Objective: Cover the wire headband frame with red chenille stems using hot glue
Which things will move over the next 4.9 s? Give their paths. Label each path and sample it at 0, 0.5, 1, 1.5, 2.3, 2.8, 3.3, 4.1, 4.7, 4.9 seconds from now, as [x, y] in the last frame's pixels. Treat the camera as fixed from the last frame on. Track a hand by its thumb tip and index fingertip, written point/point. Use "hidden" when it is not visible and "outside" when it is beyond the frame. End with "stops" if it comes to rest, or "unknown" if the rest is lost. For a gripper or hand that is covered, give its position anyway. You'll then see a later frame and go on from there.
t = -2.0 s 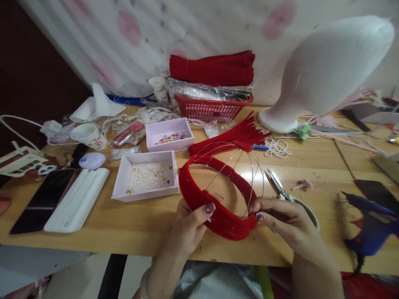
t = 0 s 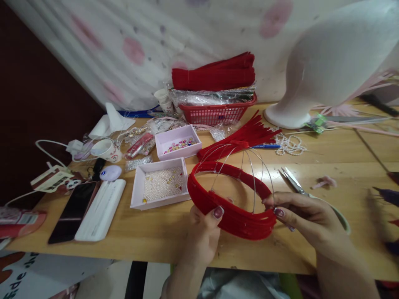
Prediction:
red chenille-wrapped wire headband frame: [232, 195] [231, 193] [239, 189] [245, 189] [242, 185] [244, 185] [245, 185] [245, 182] stops
left hand: [221, 207]/[220, 199] [222, 203]/[218, 199] [219, 197]/[219, 193] [215, 191]/[217, 194] [256, 220]/[254, 216] [277, 226]/[267, 220] [276, 226]/[269, 221] [271, 216]/[263, 212] [262, 208]/[252, 200] [268, 210]/[257, 198]
right hand: [270, 209]/[263, 204] [269, 208]/[262, 203] [271, 209]/[267, 203] [275, 214]/[269, 210] [269, 209]/[262, 200] [280, 221]/[272, 211] [290, 216]/[270, 213] [284, 211]/[277, 203] [294, 198]/[283, 195] [290, 204]/[280, 193]

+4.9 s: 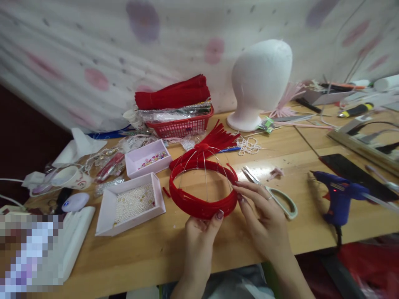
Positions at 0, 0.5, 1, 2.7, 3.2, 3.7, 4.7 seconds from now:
red chenille-wrapped wire headband frame: [203, 184] [207, 195] [206, 193] [203, 188] stops
left hand: [222, 208]/[218, 198] [231, 232]/[231, 210] [208, 209]/[204, 187] [214, 205]/[209, 195] [216, 207]/[205, 193] [211, 206]/[205, 199] [210, 205]/[202, 191]
right hand: [241, 198]/[231, 190] [221, 235]/[237, 174] [225, 229]/[233, 175] [317, 200]/[352, 214] [241, 193]/[234, 188] [234, 191]/[235, 199] [239, 186]/[235, 186]

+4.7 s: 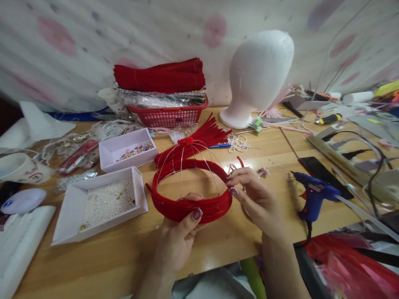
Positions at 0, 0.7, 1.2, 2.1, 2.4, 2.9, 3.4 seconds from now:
left hand: [202, 208]/[192, 191] [202, 207]/[192, 194] [204, 208]/[197, 195] [208, 211]/[204, 205] [209, 212]/[200, 205] [207, 214]/[199, 207] [207, 214]/[198, 193]
right hand: [231, 186]/[228, 186] [240, 210]/[241, 203] [215, 218]/[210, 202] [229, 179]/[231, 193] [229, 179]/[231, 192] [228, 179]/[231, 191] [236, 180]/[229, 174]

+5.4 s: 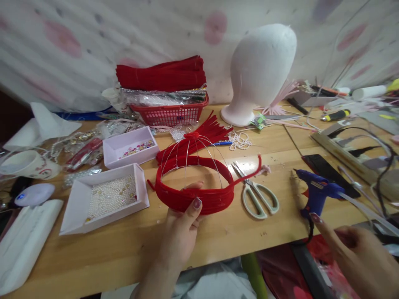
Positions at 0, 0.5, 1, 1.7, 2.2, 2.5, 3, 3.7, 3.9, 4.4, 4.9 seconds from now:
red chenille-wrapped wire headband frame: [195, 179] [197, 180] [198, 180] [198, 180] [199, 179] [198, 180] [196, 181] [192, 184] [193, 184] [190, 188] [190, 193]
blue hot glue gun: [319, 189] [311, 203] [292, 243] [290, 234] [300, 237] [304, 240] [367, 238] [310, 183] stops
left hand: [201, 198]/[195, 184] [210, 201]/[202, 180] [216, 208]/[206, 182] [218, 209]/[209, 189] [218, 209]/[208, 184] [218, 210]/[206, 182] [212, 208]/[200, 182] [206, 208]/[193, 195] [207, 208]/[194, 195] [207, 216]/[195, 196] [203, 217]/[195, 206]

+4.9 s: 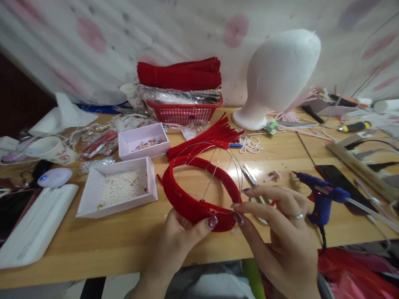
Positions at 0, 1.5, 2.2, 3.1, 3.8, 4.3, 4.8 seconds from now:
left hand: [214, 214]/[205, 204] [217, 210]/[215, 205] [214, 210]/[211, 206] [216, 210]/[211, 202] [213, 206]/[207, 197] [213, 206]/[205, 197] [215, 208]/[208, 200]
right hand: [246, 209]/[236, 208] [235, 214]/[225, 210] [231, 217]/[225, 213] [254, 224]/[229, 210] [277, 224]/[235, 205] [263, 224]/[225, 206] [267, 227]/[225, 208]

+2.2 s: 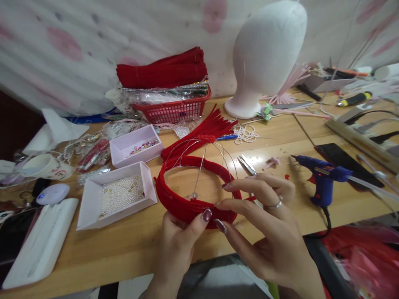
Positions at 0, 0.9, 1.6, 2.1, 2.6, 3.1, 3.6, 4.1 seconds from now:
left hand: [209, 208]/[208, 203] [212, 207]/[208, 199] [208, 203]/[203, 194] [208, 204]/[201, 195] [210, 205]/[203, 198] stops
right hand: [226, 213]/[220, 209] [248, 218]/[224, 206] [269, 216]/[229, 200] [255, 219]/[219, 203] [257, 222]/[219, 204] [254, 228]/[218, 203] [270, 253]/[218, 207] [258, 250]/[214, 207]

